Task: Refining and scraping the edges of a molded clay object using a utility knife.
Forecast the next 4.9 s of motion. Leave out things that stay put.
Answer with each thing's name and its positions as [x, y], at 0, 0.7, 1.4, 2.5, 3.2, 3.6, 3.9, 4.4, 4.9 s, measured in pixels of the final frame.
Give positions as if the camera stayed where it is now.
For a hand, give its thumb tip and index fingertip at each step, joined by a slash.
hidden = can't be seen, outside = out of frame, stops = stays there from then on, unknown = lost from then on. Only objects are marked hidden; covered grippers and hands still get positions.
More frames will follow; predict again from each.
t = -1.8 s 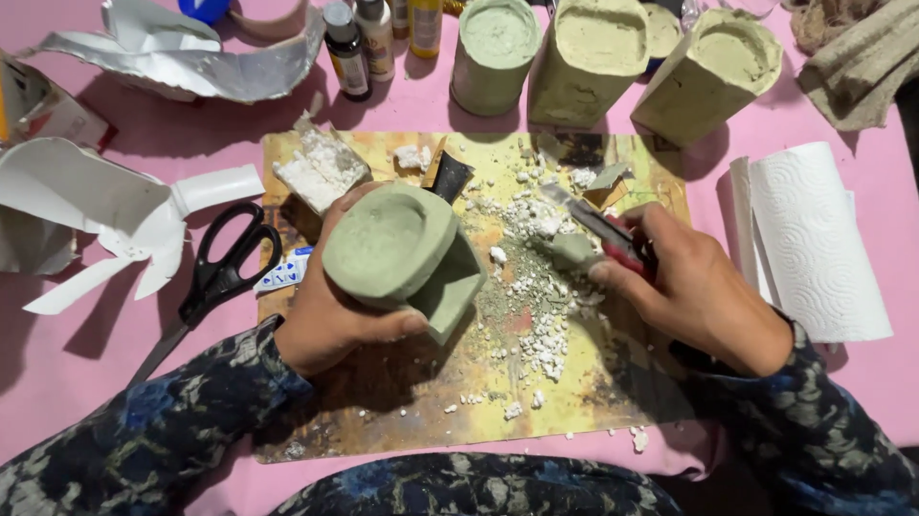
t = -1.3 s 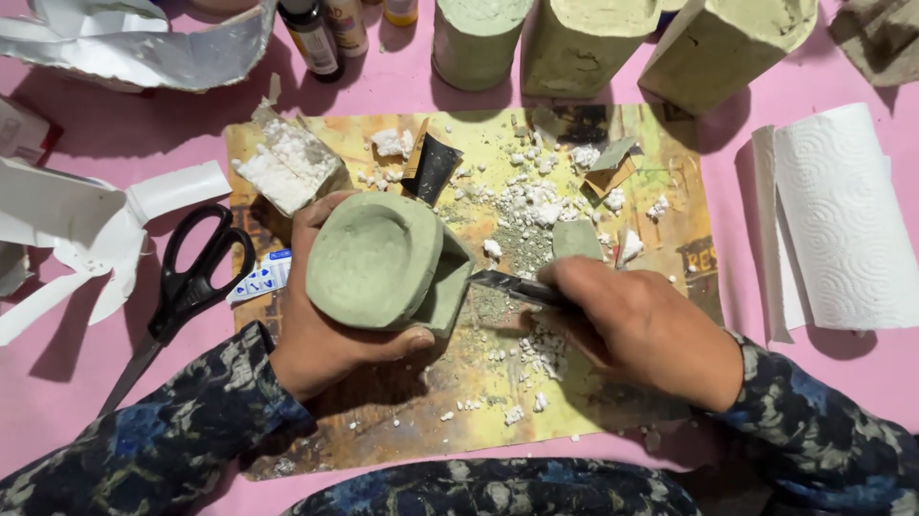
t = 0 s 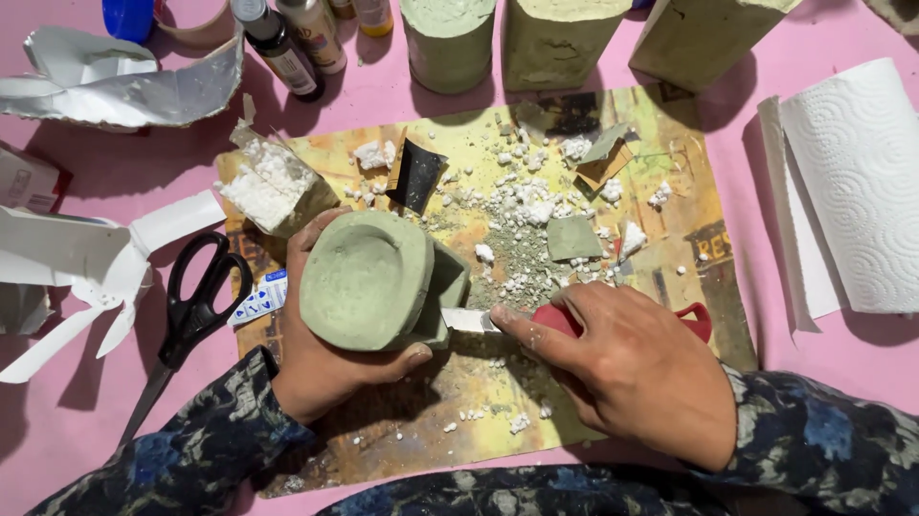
red utility knife: [567, 321] [565, 307] [547, 302] [545, 304] [535, 300] stops
left hand: [423, 353]/[340, 216] [438, 345]/[347, 217] [448, 342]/[352, 217] [447, 351]/[355, 226] [438, 340]/[349, 221] [440, 347]/[345, 225] stops
right hand: [551, 372]/[496, 311] [547, 347]/[487, 294] [515, 341]/[469, 288] [505, 334]/[471, 287] [501, 334]/[466, 282] [503, 345]/[469, 293] [504, 341]/[471, 292] [511, 341]/[471, 291] [502, 340]/[471, 290]

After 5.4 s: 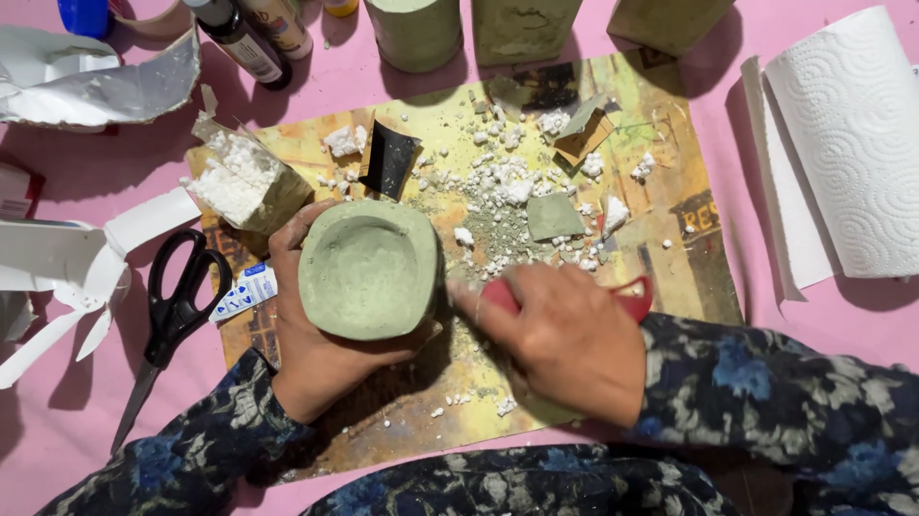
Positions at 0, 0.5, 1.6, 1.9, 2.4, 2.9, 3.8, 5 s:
green molded clay holder with side opening: [369, 269] [370, 269] [368, 267] [368, 264] [370, 264] [370, 266] [355, 308] [359, 267]
red utility knife: [524, 297] [526, 284] [528, 280] [527, 273] [527, 275] [533, 270] [542, 292] [558, 323]
left hand: [432, 335]/[326, 208] [432, 333]/[327, 210] [431, 331]/[325, 207] [430, 324]/[327, 205] [431, 328]/[326, 205] [432, 328]/[326, 206] [383, 407]/[312, 208] [304, 297]/[344, 188]
right hand: [483, 335]/[452, 285] [490, 316]/[456, 276] [501, 318]/[453, 266] [493, 312]/[454, 262] [490, 310]/[457, 265] [499, 305]/[458, 248] [601, 325]/[573, 283] [529, 368]/[487, 305]

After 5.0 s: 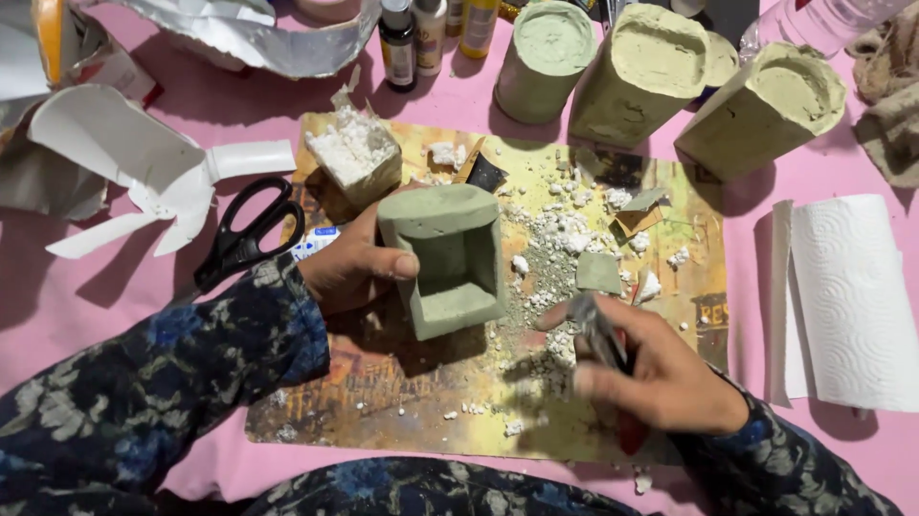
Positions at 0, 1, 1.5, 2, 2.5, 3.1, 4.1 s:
green molded clay holder with side opening: [445, 259] [446, 260] [447, 256] [448, 254] [440, 256] [460, 275] [464, 286]
red utility knife: [606, 351] [450, 372] [472, 404] [532, 363] [556, 323] [654, 351] [656, 338]
left hand: [410, 265]/[444, 195] [412, 259]/[455, 201] [415, 250]/[455, 202] [420, 249]/[451, 202] [435, 305]/[436, 188] [485, 352]/[454, 211] [486, 357]/[455, 222]
right hand: [572, 382]/[544, 323] [473, 412]/[443, 286] [511, 412]/[474, 306] [515, 389]/[527, 291] [560, 330]/[578, 346] [530, 350]/[567, 342] [524, 318]/[565, 318]

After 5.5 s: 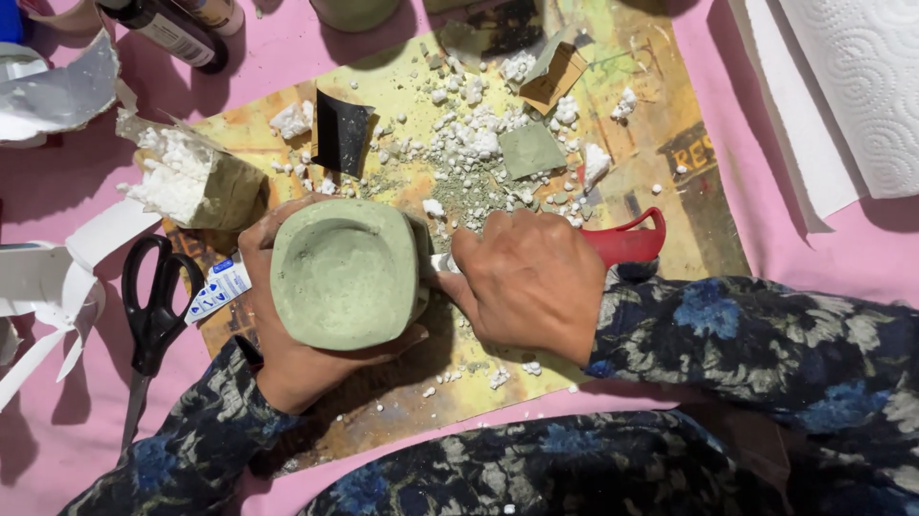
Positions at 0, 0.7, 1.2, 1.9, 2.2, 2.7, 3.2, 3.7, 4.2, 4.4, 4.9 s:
red utility knife: [596, 247] [595, 232] [598, 226] [605, 245] [601, 243] [596, 238] [607, 241] [589, 228] [594, 234] stops
right hand: [443, 285]/[483, 257] [436, 266]/[479, 243] [435, 259]/[478, 238] [443, 284]/[487, 269] [445, 283]/[487, 262] [443, 279]/[483, 257] [446, 279]/[487, 259] [441, 267]/[480, 251] [446, 270]/[483, 254] [446, 269]/[481, 254] [434, 256]/[479, 243]

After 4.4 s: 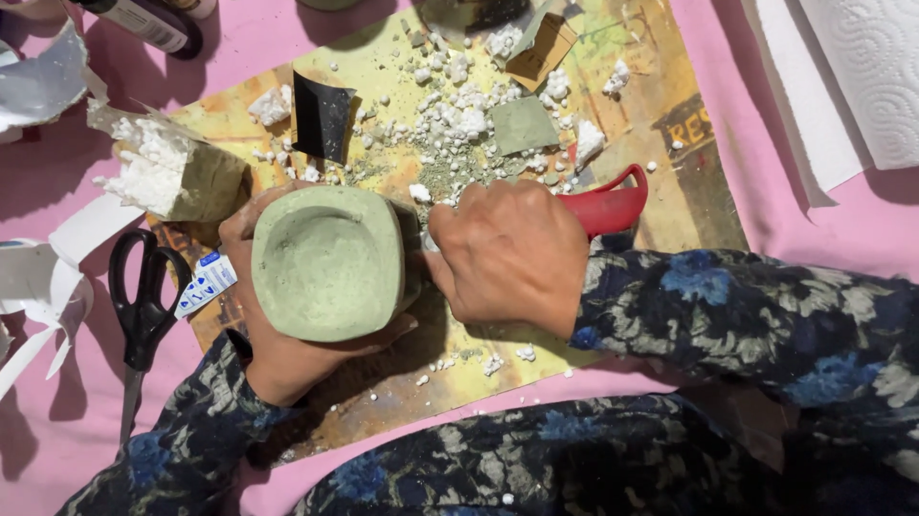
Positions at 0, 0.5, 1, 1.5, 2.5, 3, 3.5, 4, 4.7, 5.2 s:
red utility knife: [582, 212] [579, 214] [584, 229] [585, 219] [586, 210] [591, 229] [600, 231] [592, 208] [592, 198] [587, 203]
right hand: [431, 254]/[467, 237] [419, 241]/[466, 225] [436, 268]/[470, 254] [434, 259]/[474, 250] [426, 247]/[472, 232] [439, 259]/[488, 253] [444, 265]/[502, 269] [429, 253]/[477, 233] [426, 237]/[479, 218] [428, 250]/[469, 226]

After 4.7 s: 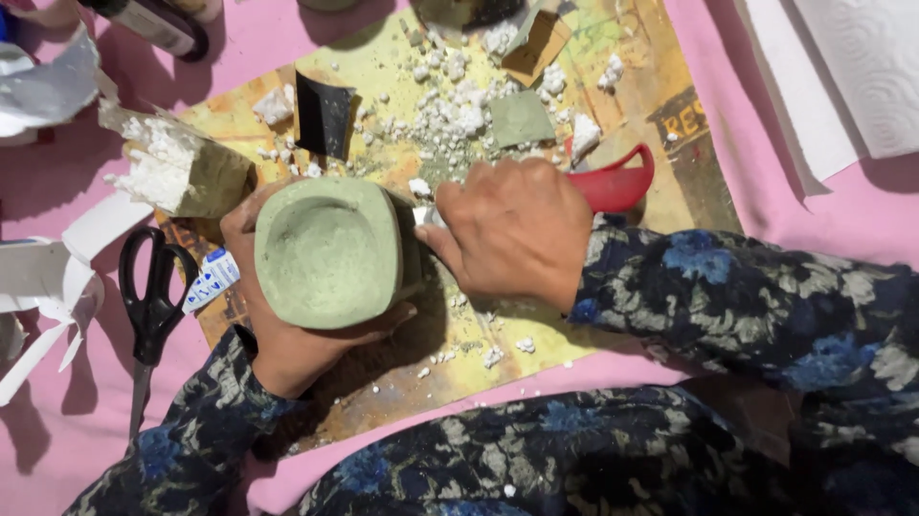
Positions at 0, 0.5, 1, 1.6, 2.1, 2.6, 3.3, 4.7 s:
green molded clay holder with side opening: [332, 254] [335, 253] [320, 255] [394, 280] [303, 271] [333, 286] [323, 287] [347, 265]
red utility knife: [589, 191] [583, 195] [548, 233] [618, 195] [684, 169] [668, 121] [582, 147] [582, 147]
left hand: [410, 312]/[283, 203] [410, 315]/[285, 202] [383, 323]/[259, 197] [374, 314]/[404, 235] [293, 350]/[277, 172] [266, 334]/[323, 192] [269, 321]/[315, 199] [290, 309]/[342, 186]
right hand: [425, 232]/[478, 213] [427, 245]/[468, 221] [465, 261]/[518, 256] [493, 246]/[537, 227] [546, 212]/[442, 185] [439, 241]/[397, 219] [429, 423]/[355, 351] [435, 378]/[393, 341]

